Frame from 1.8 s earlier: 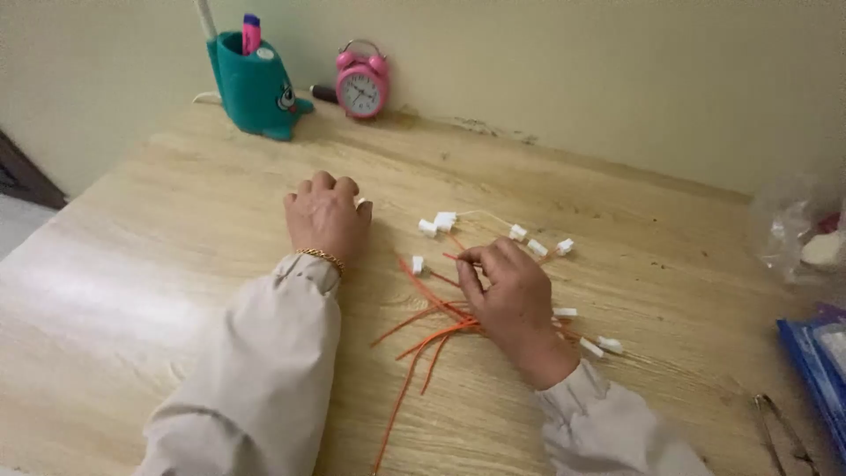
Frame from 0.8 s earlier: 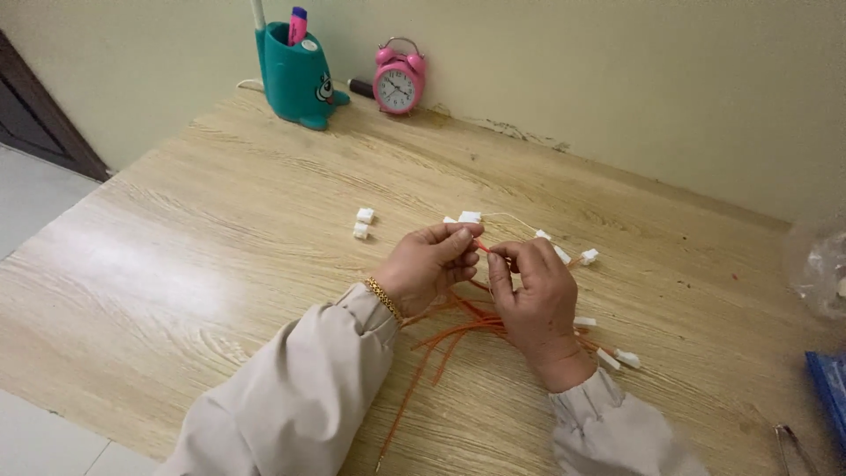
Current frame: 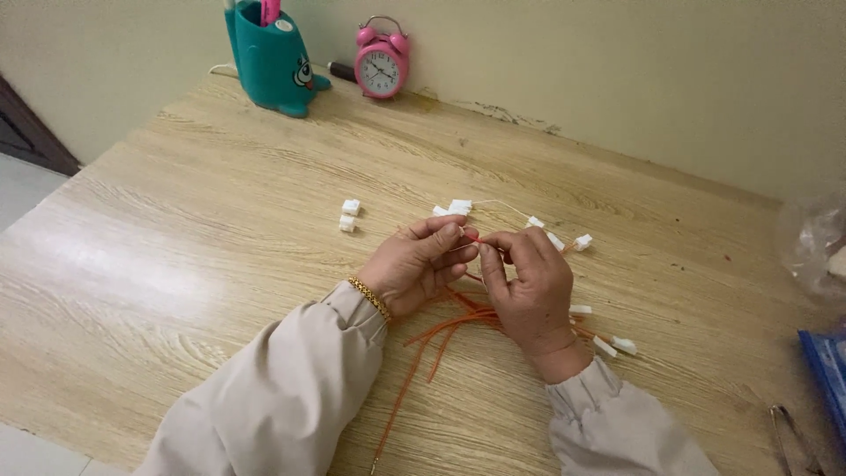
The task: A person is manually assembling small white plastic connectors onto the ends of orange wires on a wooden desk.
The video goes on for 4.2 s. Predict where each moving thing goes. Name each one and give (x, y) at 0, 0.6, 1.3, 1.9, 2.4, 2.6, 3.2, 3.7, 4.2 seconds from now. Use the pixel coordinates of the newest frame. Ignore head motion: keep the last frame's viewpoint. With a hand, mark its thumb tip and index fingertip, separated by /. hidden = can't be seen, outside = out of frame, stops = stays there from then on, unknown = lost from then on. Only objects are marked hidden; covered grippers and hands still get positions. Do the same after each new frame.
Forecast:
left hand: (456, 225)/(464, 219) (462, 233)/(463, 224) (460, 238)/(462, 236) (465, 231)/(473, 224) (463, 237)/(472, 227) stops

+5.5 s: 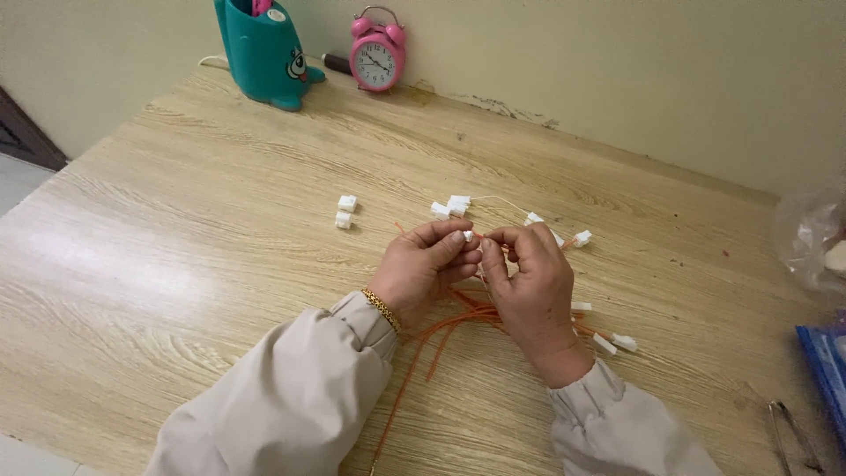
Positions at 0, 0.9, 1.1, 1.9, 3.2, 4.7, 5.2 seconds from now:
tiny white connector: (468, 235) (472, 240) (472, 240) (471, 238) (473, 244) (473, 246) (450, 242)
left hand: (462, 234)/(469, 226) (466, 239)/(474, 232) (466, 239)/(474, 231) (464, 235)/(474, 228) (468, 242)/(477, 236) (467, 243)/(475, 237) (406, 206)/(413, 184)

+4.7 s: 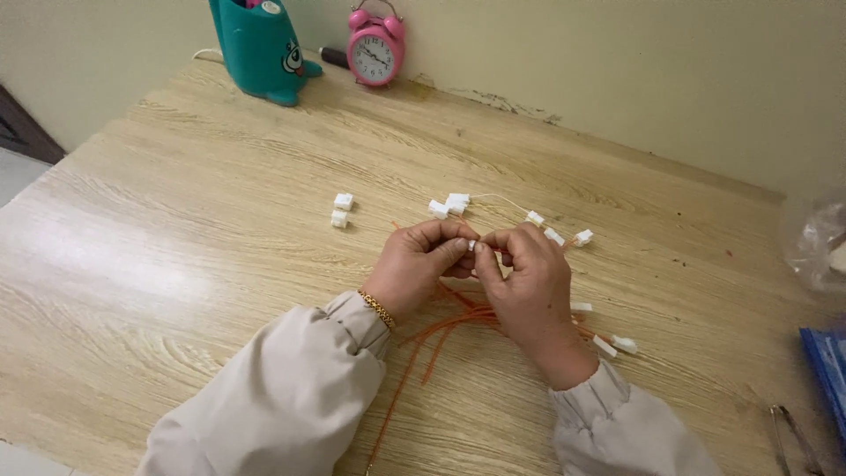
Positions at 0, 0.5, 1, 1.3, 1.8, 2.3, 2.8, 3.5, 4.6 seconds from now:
tiny white connector: (472, 245) (451, 241) stops
dark red wire with white plug: hidden (444, 284) (444, 284) (431, 271) (442, 278) (447, 266) (448, 267) (461, 261) (463, 263)
left hand: (466, 241)/(474, 235) (404, 203)/(411, 182) (363, 189)/(369, 170) (367, 195)/(369, 173) (390, 202)/(395, 182) (354, 202)/(349, 184) (359, 209)/(347, 194) (346, 222)/(342, 199) (396, 233)/(399, 220)
right hand: (483, 245)/(485, 248) (499, 236)/(496, 223) (456, 263)/(459, 256) (459, 263)/(465, 257) (467, 271)/(475, 272) (472, 257)/(481, 259) (467, 262)/(470, 258) (479, 252)/(479, 248) (483, 250)/(481, 251)

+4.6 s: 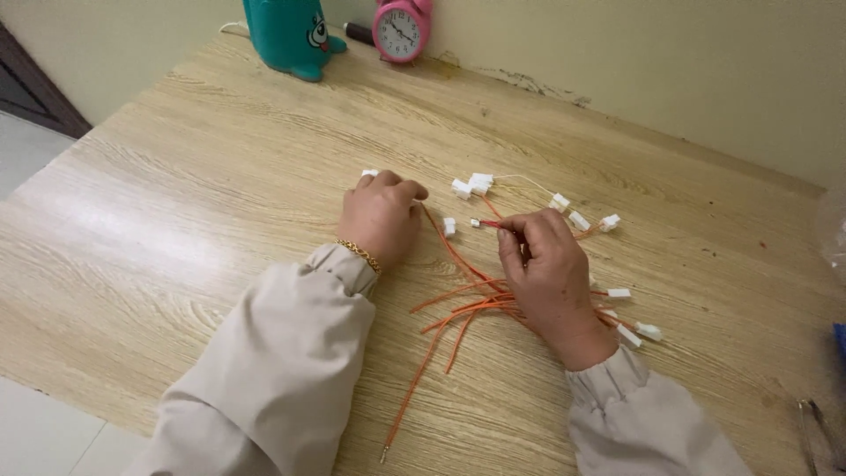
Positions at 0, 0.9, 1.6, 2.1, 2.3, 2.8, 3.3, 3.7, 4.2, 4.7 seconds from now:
dark red wire with white plug: (498, 226) (506, 220) (508, 218) (508, 217) (511, 216) (511, 216) (513, 216) (504, 219) stops
white plastic connector: hidden (458, 192) (472, 207) (476, 214) (435, 188) (423, 190) (411, 191) (401, 193) stops
white plastic connector: (460, 188) (460, 188) (460, 188) (460, 188) (460, 188) (460, 188) (459, 186) (469, 218) (472, 219) (475, 225)
left hand: (416, 212)/(420, 199) (459, 209)/(458, 183) (469, 217)/(482, 191) (467, 223)/(485, 199) (430, 191)/(447, 176) (453, 192)/(458, 173) (454, 194)/(460, 176) (463, 224)/(475, 206) (464, 221)/(478, 205) (466, 226)/(481, 214)
right hand: (507, 229)/(505, 230) (515, 222)/(513, 222) (516, 221)/(515, 218) (518, 218)/(515, 217) (521, 220)/(517, 218) (522, 221)/(520, 220) (525, 220)/(523, 219) (515, 222)/(513, 223) (513, 223)/(511, 223) (506, 224)/(507, 226)

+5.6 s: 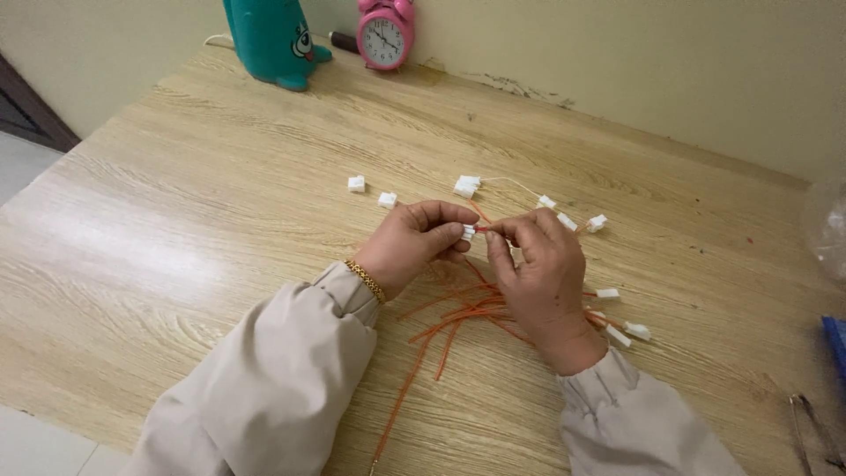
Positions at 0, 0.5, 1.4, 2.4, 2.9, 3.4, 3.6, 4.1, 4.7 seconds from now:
dark red wire with white plug: (486, 230) (486, 230) (485, 229) (484, 232) (487, 236) (507, 274) stops
left hand: (459, 229)/(472, 219) (459, 229)/(470, 215) (466, 231)/(471, 221) (468, 236)/(476, 223) (455, 247)/(475, 222) (447, 240)/(473, 216) (411, 197)/(424, 171) (394, 210)/(404, 196) (395, 196)/(403, 170)
right hand: (492, 230)/(493, 231) (492, 230)/(492, 232) (493, 229)/(492, 232) (490, 230)/(492, 235) (490, 235)/(496, 236) (500, 226)/(495, 223) (519, 218)/(514, 216) (512, 238)/(509, 230) (486, 223)/(495, 224)

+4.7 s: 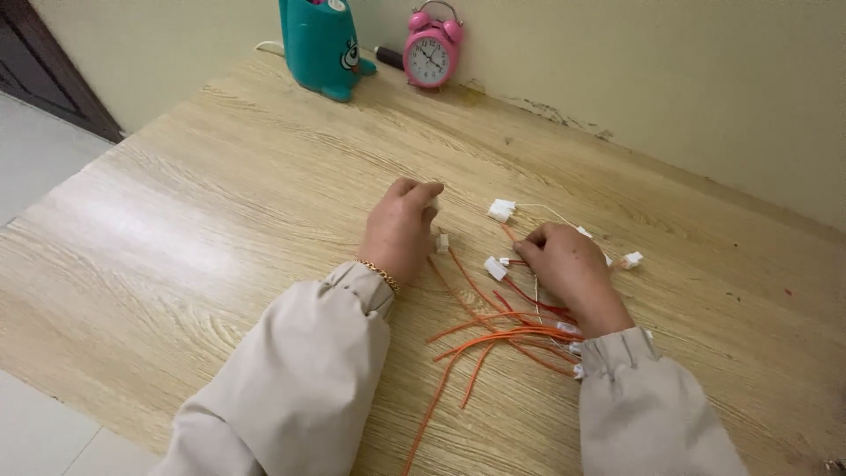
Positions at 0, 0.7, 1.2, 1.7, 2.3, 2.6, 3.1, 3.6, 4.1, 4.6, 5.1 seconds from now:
white plastic connector: (442, 242) (442, 242) (442, 242) (442, 242) (442, 242) (442, 242) (442, 242) (442, 242) (446, 245) (452, 242) (459, 215)
white plastic connector: (498, 213) (498, 213) (502, 215) (499, 217) (508, 219) (513, 221) (507, 223) stops
orange wire with white plug: (517, 245) (569, 224) (567, 220) (563, 224) (558, 224) (550, 224) (551, 232) (567, 261) stops
left hand: (430, 213)/(441, 189) (441, 215)/(448, 199) (490, 224)/(499, 212) (486, 222)/(496, 211) (495, 221)/(505, 212) (498, 225)/(510, 216) (498, 228)/(506, 213) (463, 219)/(465, 207) (463, 257)/(459, 241) (455, 245)/(460, 240) (465, 223)/(466, 211)
right hand: (520, 248)/(528, 250) (540, 229)/(541, 225) (534, 230)/(536, 226) (534, 230)/(536, 231) (532, 229)/(535, 229) (527, 231)/(531, 230) (538, 221)/(542, 217) (578, 213)/(581, 210) (619, 237)/(615, 230) (537, 294)/(534, 288) (508, 305)/(505, 298)

